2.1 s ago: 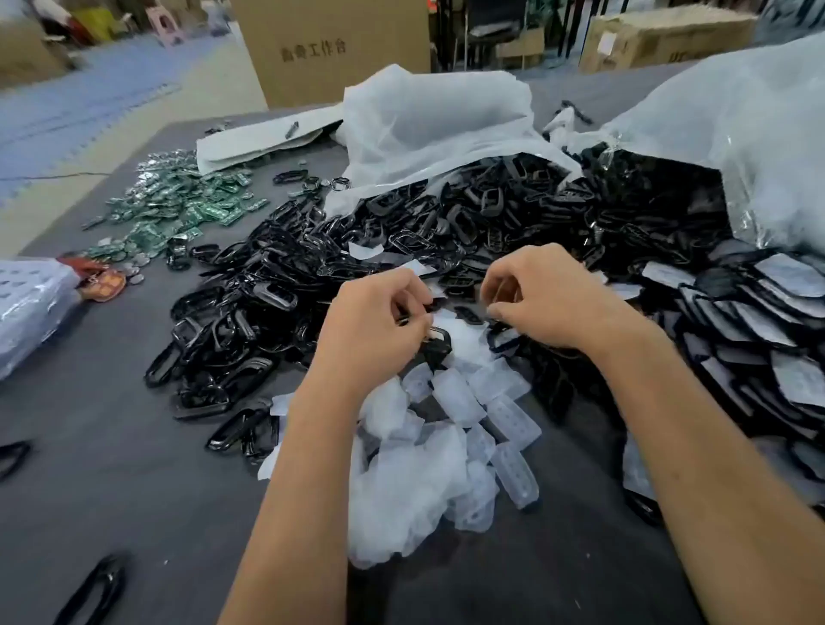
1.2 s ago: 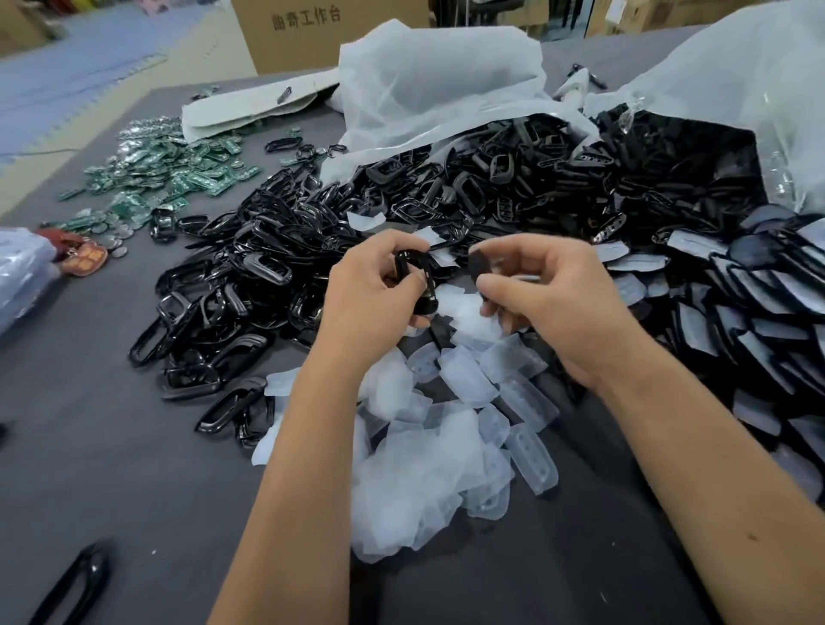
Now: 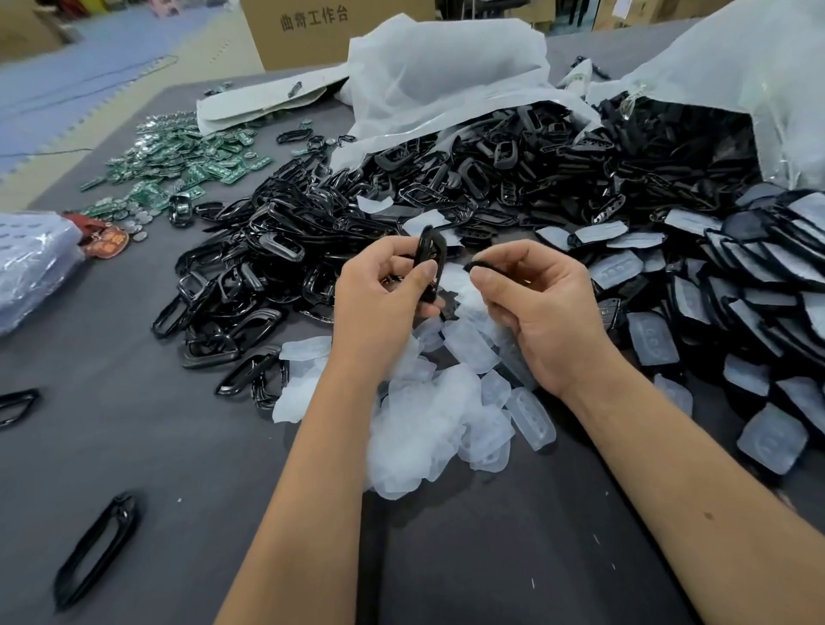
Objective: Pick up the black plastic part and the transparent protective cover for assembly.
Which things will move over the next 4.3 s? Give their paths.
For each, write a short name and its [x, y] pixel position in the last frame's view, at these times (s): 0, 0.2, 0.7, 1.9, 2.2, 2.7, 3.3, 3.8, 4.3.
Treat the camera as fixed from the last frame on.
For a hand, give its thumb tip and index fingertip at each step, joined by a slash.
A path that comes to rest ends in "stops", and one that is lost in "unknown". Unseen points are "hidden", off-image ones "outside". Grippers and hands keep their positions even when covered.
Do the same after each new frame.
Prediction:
glossy black key fob frame: [429, 263] [440, 261] [450, 273] [460, 283] [463, 278] [456, 280] [385, 231] [400, 239] [405, 250]
small black button insert: [480, 267] [484, 260] [460, 277] [460, 283] [463, 278] [456, 280] [388, 231] [403, 239] [408, 250]
left hand: [426, 268]/[431, 252] [431, 277]/[436, 249] [428, 278]/[454, 249] [450, 284]/[451, 268] [444, 283]/[447, 266] [450, 290]/[444, 278] [383, 242]/[367, 237] [396, 250]/[383, 244] [399, 261]/[388, 253]
right hand: [472, 278]/[475, 265] [481, 272]/[475, 249] [476, 270]/[476, 259] [461, 287]/[477, 281] [468, 282]/[479, 273] [462, 283]/[477, 270] [404, 346]/[409, 349] [422, 341]/[426, 334] [416, 339]/[429, 332]

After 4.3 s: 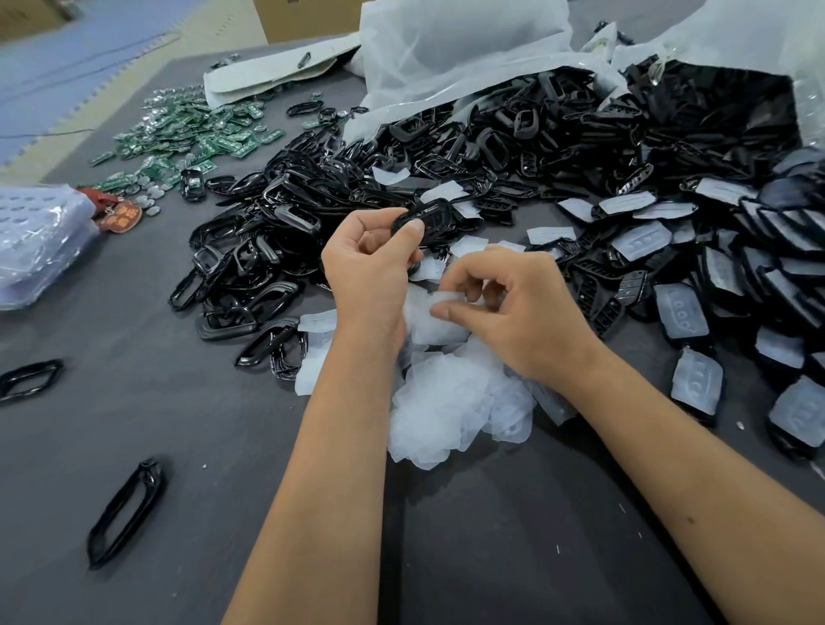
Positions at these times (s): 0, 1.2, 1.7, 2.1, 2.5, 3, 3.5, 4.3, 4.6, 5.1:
glossy black key fob frame: [424, 220] [448, 225] [448, 233] [455, 234] [461, 232] [460, 236] [477, 239] [484, 240] stops
small black button insert: [427, 220] [451, 225] [456, 230] [460, 234] [466, 233] hidden hidden hidden hidden hidden
translucent protective cover: [445, 304] [490, 235] [490, 232] [512, 223] [542, 218] [493, 221] [478, 241] stops
left hand: [417, 232]/[406, 223] [441, 235]/[441, 215] [458, 240]/[459, 221] [455, 240]/[459, 223] [452, 237]/[457, 217] [454, 247]/[465, 216] [439, 245]/[473, 219] [474, 243]/[481, 221] stops
right hand: [436, 312]/[449, 304] [495, 239]/[503, 236] [508, 222]/[507, 234] [523, 216]/[534, 231] [512, 226]/[530, 222] [508, 226]/[514, 219] [497, 233]/[507, 235] stops

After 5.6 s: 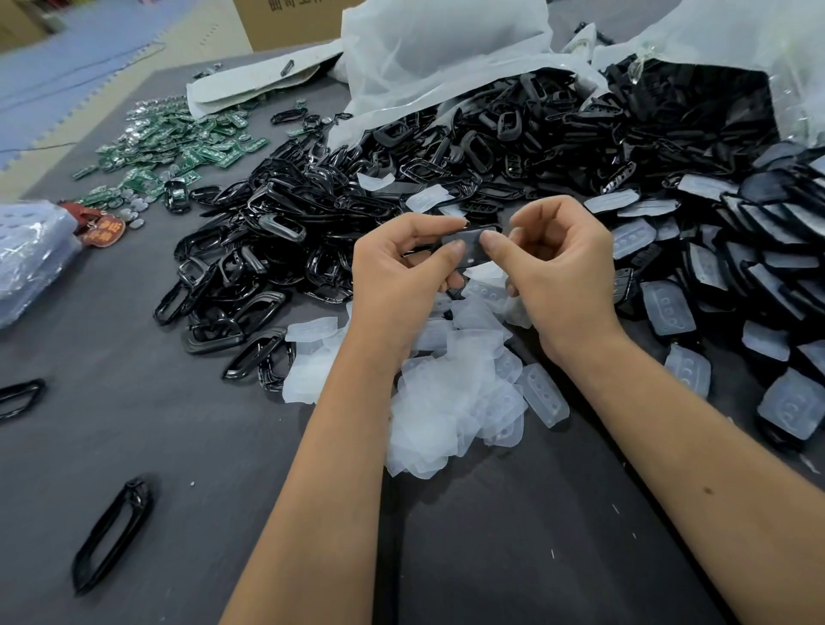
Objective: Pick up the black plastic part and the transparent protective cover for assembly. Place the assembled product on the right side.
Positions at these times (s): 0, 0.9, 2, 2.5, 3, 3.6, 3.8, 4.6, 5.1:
glossy black key fob frame: [468, 247] [470, 249] [443, 238] [459, 220] [455, 227] [460, 231] [464, 234] [477, 254] [540, 213]
small black button insert: hidden hidden hidden [459, 220] [455, 227] [460, 231] [464, 234] [477, 254] [540, 213]
translucent protective cover: [468, 247] [470, 249] [446, 238] hidden hidden hidden hidden hidden hidden
left hand: [458, 250]/[461, 228] [464, 254]/[461, 238] [435, 246]/[439, 228] [447, 235]/[450, 226] [440, 229]/[452, 227] [446, 228]/[454, 235] [446, 231]/[458, 240] [461, 246]/[470, 257] [514, 233]/[522, 216]
right hand: [486, 236]/[511, 231] [488, 238]/[491, 244] [462, 251]/[456, 228] [480, 236]/[473, 235] [475, 253]/[474, 221] [475, 261]/[470, 235] [474, 263]/[475, 230] [491, 249]/[489, 222] [557, 222]/[562, 183]

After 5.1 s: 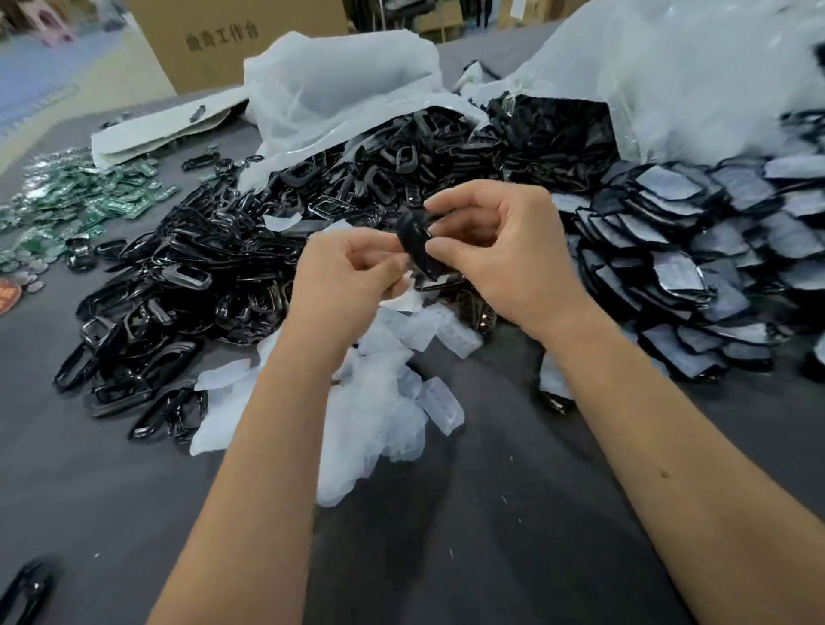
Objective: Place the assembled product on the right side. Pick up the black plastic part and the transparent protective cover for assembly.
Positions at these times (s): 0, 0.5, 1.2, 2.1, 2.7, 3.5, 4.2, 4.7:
glossy black key fob frame: [419, 241] [635, 196] hidden hidden hidden hidden hidden hidden
glossy black key fob frame: hidden hidden hidden [293, 263] [306, 260] [318, 263] [329, 258] [348, 254]
left hand: [403, 259]/[407, 244] [591, 251]/[603, 229] [336, 278]/[355, 261] [284, 263]/[286, 249] [325, 269]/[300, 238] [341, 275]/[317, 236] [342, 277]/[318, 235] [335, 283]/[344, 250]
right hand: [435, 247]/[433, 214] [674, 192]/[628, 185] [415, 233]/[395, 222] [372, 260]/[380, 259] [373, 271]/[376, 245] [373, 266]/[370, 234] [362, 267]/[382, 234] [372, 254]/[372, 250]

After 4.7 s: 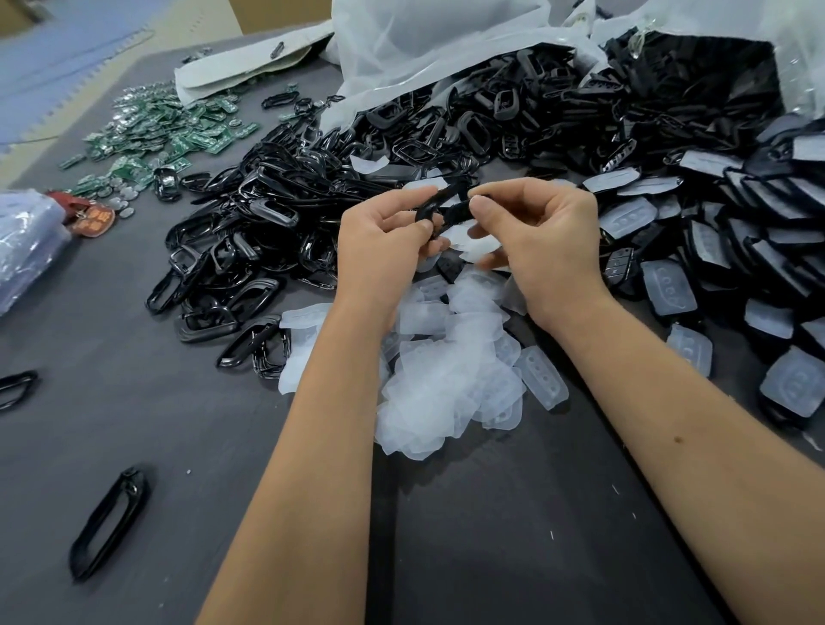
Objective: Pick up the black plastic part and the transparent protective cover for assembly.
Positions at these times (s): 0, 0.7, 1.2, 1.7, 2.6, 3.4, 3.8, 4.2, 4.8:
glossy black key fob frame: [445, 202] [454, 224] [451, 222] [445, 211] [405, 198] [416, 203] [410, 198] [424, 213] [432, 210]
small black button insert: [459, 211] [456, 222] [452, 223] [446, 211] [409, 198] [418, 203] [414, 198] [427, 213] [436, 210]
translucent protective cover: hidden hidden hidden hidden [434, 251] [460, 210] [479, 196] [472, 186] [474, 182]
left hand: [424, 234]/[440, 197] [416, 241]/[453, 206] [442, 235]/[450, 212] [434, 228]/[438, 204] [398, 206]/[392, 190] [414, 217]/[407, 201] [407, 212]/[401, 194] [420, 227]/[427, 197] [426, 221]/[430, 194]
right hand: [474, 204]/[473, 199] [473, 208]/[485, 214] [462, 217]/[487, 218] [452, 221]/[489, 205] [434, 248]/[452, 256] [462, 222]/[471, 210] [462, 211]/[474, 212] [478, 202]/[475, 182] [494, 172]/[485, 174]

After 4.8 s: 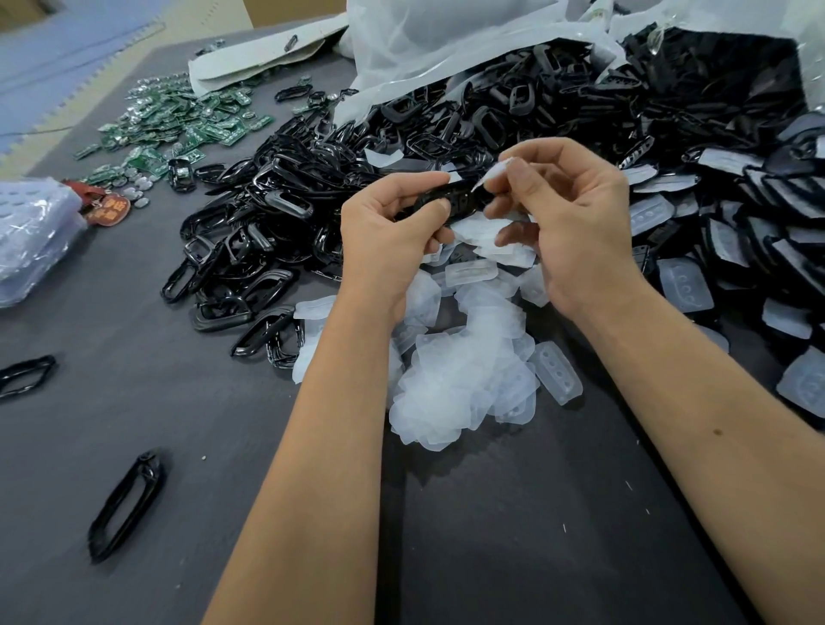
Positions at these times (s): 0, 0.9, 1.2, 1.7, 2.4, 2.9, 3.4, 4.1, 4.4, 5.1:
glossy black key fob frame: [447, 202] [450, 200] [443, 208] [463, 207] [470, 208] stops
translucent protective cover: [491, 174] [487, 182] [465, 205] [469, 206] stops
left hand: [441, 214]/[445, 186] [447, 208]/[451, 188] [413, 163]/[460, 186] [437, 174]/[472, 187] [457, 212]/[468, 187] [462, 215]/[472, 186] [460, 220]/[470, 195] stops
right hand: [512, 164]/[503, 166] [508, 172]/[508, 177] [481, 189]/[489, 194] [489, 183]/[502, 198] [481, 191]/[507, 207] [485, 199]/[487, 204] [478, 207]/[481, 206] [487, 201]/[481, 200] [485, 206]/[483, 200] [482, 207]/[480, 201]

